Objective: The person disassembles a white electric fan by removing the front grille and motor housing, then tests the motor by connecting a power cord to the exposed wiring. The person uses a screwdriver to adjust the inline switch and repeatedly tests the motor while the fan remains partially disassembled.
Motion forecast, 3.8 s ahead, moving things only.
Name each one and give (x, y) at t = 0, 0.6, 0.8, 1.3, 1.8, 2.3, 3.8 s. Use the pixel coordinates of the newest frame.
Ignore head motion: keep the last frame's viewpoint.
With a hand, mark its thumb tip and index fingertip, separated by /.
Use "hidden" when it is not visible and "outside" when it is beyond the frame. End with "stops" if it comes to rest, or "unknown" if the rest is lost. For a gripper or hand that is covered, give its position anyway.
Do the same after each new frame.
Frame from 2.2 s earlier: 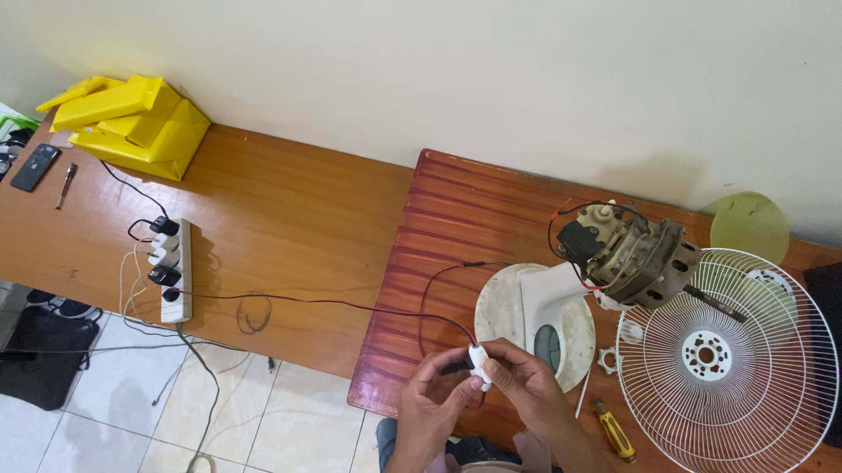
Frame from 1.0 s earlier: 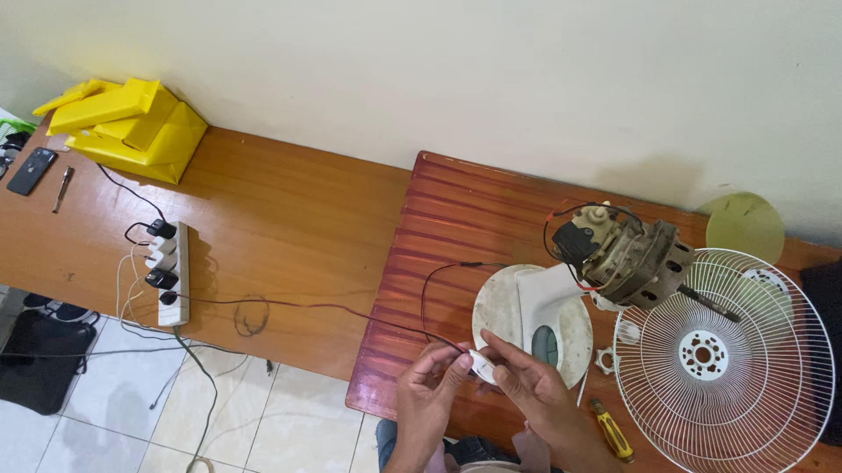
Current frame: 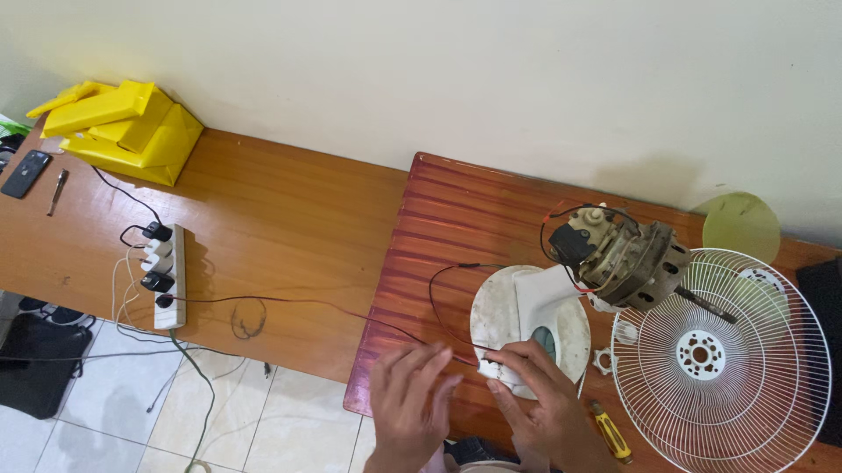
left hand: (454, 373)/(443, 352) (469, 378)/(475, 359) (471, 375)/(474, 354) (460, 377)/(465, 363) (458, 381)/(445, 360) (478, 393)/(463, 367) (486, 382)/(479, 359)

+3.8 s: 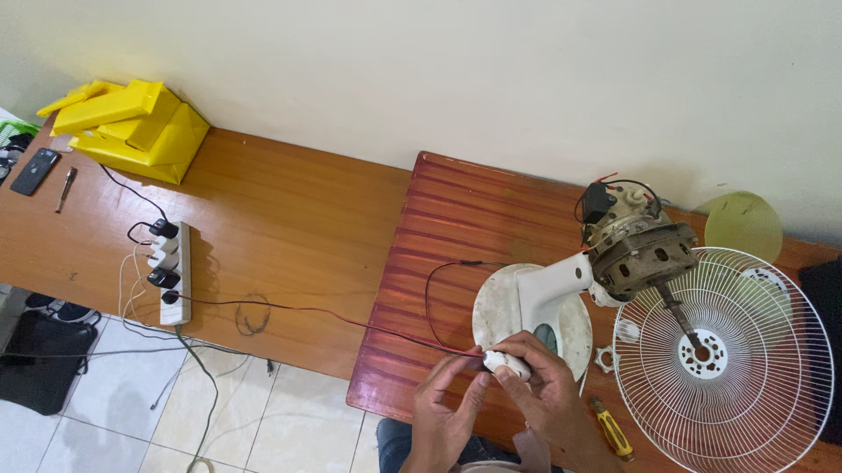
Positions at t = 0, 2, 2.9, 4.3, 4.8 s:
white inline switch with red-black power cord: (507, 364) (537, 340) (599, 363) (593, 365) (584, 374)
left hand: (488, 376)/(481, 354) (269, 321)/(269, 309) (587, 387)/(581, 383) (479, 348)/(481, 342) (497, 348)/(486, 323)
right hand: (498, 369)/(490, 354) (538, 359)/(539, 327) (617, 377)/(607, 355) (618, 381)/(603, 364) (608, 390)/(594, 376)

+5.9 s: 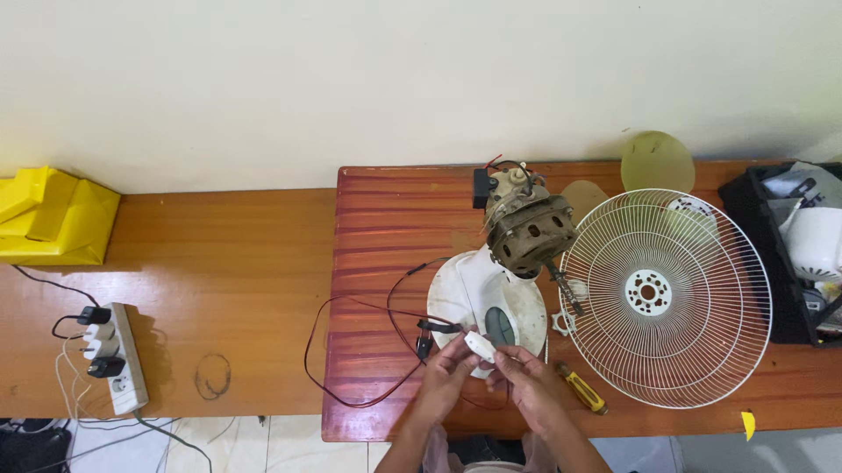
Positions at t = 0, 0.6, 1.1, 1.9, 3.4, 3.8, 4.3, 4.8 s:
white inline switch with red-black power cord: (480, 346) (457, 340) (462, 343) (456, 334) (472, 351) (481, 338) (505, 332) (522, 319)
thin white screwdriver: (546, 355) (539, 362) (577, 367) (542, 346) (530, 343) (537, 315) (567, 306) (566, 298)
white plastic motor housing: (817, 243) (817, 243) (817, 243) (817, 243) (817, 243) (817, 243) (744, 273) (591, 299)
left hand: (477, 358)/(473, 329) (454, 343)/(458, 326) (463, 352)/(460, 322) (458, 345)/(452, 319) (485, 340)/(479, 334) (487, 324)/(479, 318) (511, 318)/(500, 313) (531, 303)/(522, 298)
right hand: (503, 355)/(492, 351) (532, 385)/(542, 370) (544, 374)/(542, 360) (518, 346)/(512, 334) (610, 366)/(604, 351) (786, 319)/(812, 323) (695, 306)/(749, 285) (731, 275)/(735, 263)

